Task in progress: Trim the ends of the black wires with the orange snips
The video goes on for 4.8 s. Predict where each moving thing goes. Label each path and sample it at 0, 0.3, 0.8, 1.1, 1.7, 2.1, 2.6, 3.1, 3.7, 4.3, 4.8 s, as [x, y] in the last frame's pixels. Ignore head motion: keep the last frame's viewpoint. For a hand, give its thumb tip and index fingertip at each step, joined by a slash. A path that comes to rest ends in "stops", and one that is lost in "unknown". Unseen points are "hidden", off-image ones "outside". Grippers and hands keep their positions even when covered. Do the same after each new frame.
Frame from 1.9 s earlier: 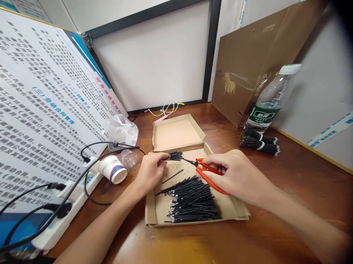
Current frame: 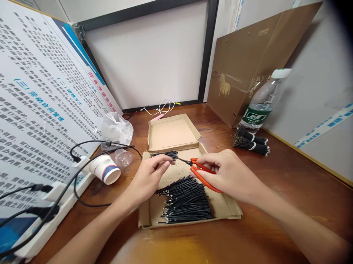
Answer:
right hand: [196, 169]/[198, 176] [195, 171]/[198, 178] [195, 173]/[197, 177] [194, 172]/[196, 178] [194, 173]/[197, 179] [194, 175]/[198, 180] [195, 172]/[196, 177] [196, 170]/[207, 182] [194, 174]/[198, 179] [195, 172]/[200, 180] [194, 176]/[199, 181]

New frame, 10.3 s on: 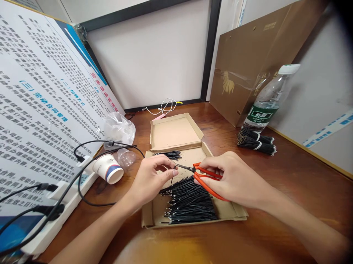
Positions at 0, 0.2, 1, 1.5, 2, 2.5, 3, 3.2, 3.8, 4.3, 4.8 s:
orange-handled snips: [200, 172] [199, 171] [199, 172] [200, 167] [200, 166] [200, 167] [200, 164] [200, 158] [193, 163] [192, 163] [191, 163]
short black wire: [173, 175] [173, 175] [171, 169] [167, 168] [172, 173] [173, 158] hidden hidden hidden hidden hidden
left hand: [177, 171]/[176, 173] [177, 171]/[176, 172] [178, 170]/[180, 172] [169, 166]/[175, 169] [170, 166]/[174, 164] [169, 171]/[177, 162] [172, 175]/[178, 174] [174, 175]/[177, 176] [175, 176]/[176, 180] [173, 177]/[175, 178] [172, 176]/[174, 178]
right hand: [196, 176]/[202, 182] [198, 174]/[208, 184] [197, 175]/[203, 182] [202, 170]/[206, 179] [201, 169]/[204, 177] [200, 170]/[208, 179] [201, 166]/[209, 176] [196, 163]/[202, 169] [187, 156]/[190, 166] [185, 156]/[190, 165] [185, 160]/[188, 166]

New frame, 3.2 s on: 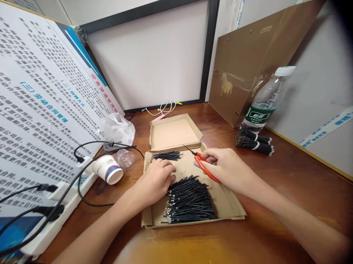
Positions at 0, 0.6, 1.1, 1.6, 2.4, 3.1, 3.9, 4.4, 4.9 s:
orange-handled snips: [199, 158] [193, 163] [191, 163] [190, 163] [191, 150] [196, 148] [207, 160] hidden hidden
short black wire: hidden hidden hidden [176, 180] [176, 180] [180, 178] [180, 180] [180, 169] [178, 171]
left hand: [174, 175]/[177, 176] [174, 176]/[175, 180] [173, 177]/[175, 178] [171, 176]/[174, 178] [169, 173]/[172, 174] [182, 182]/[181, 182] [176, 180]/[179, 188] [171, 174]/[176, 178] [173, 172]/[181, 173]
right hand: [195, 163]/[201, 169] [186, 156]/[190, 166] [185, 156]/[190, 165] [184, 160]/[187, 166] [186, 154]/[188, 150] [189, 150]/[192, 149] [204, 163]/[202, 157] unknown

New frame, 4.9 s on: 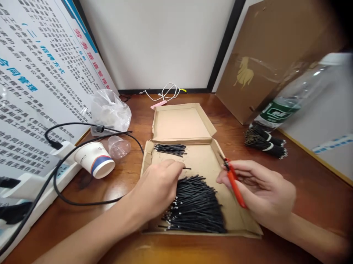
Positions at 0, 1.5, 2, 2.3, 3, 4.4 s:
left hand: [178, 170]/[186, 172] [185, 172]/[187, 183] [184, 172]/[188, 182] [184, 173]/[186, 184] [186, 172]/[188, 183] [184, 170]/[188, 179]

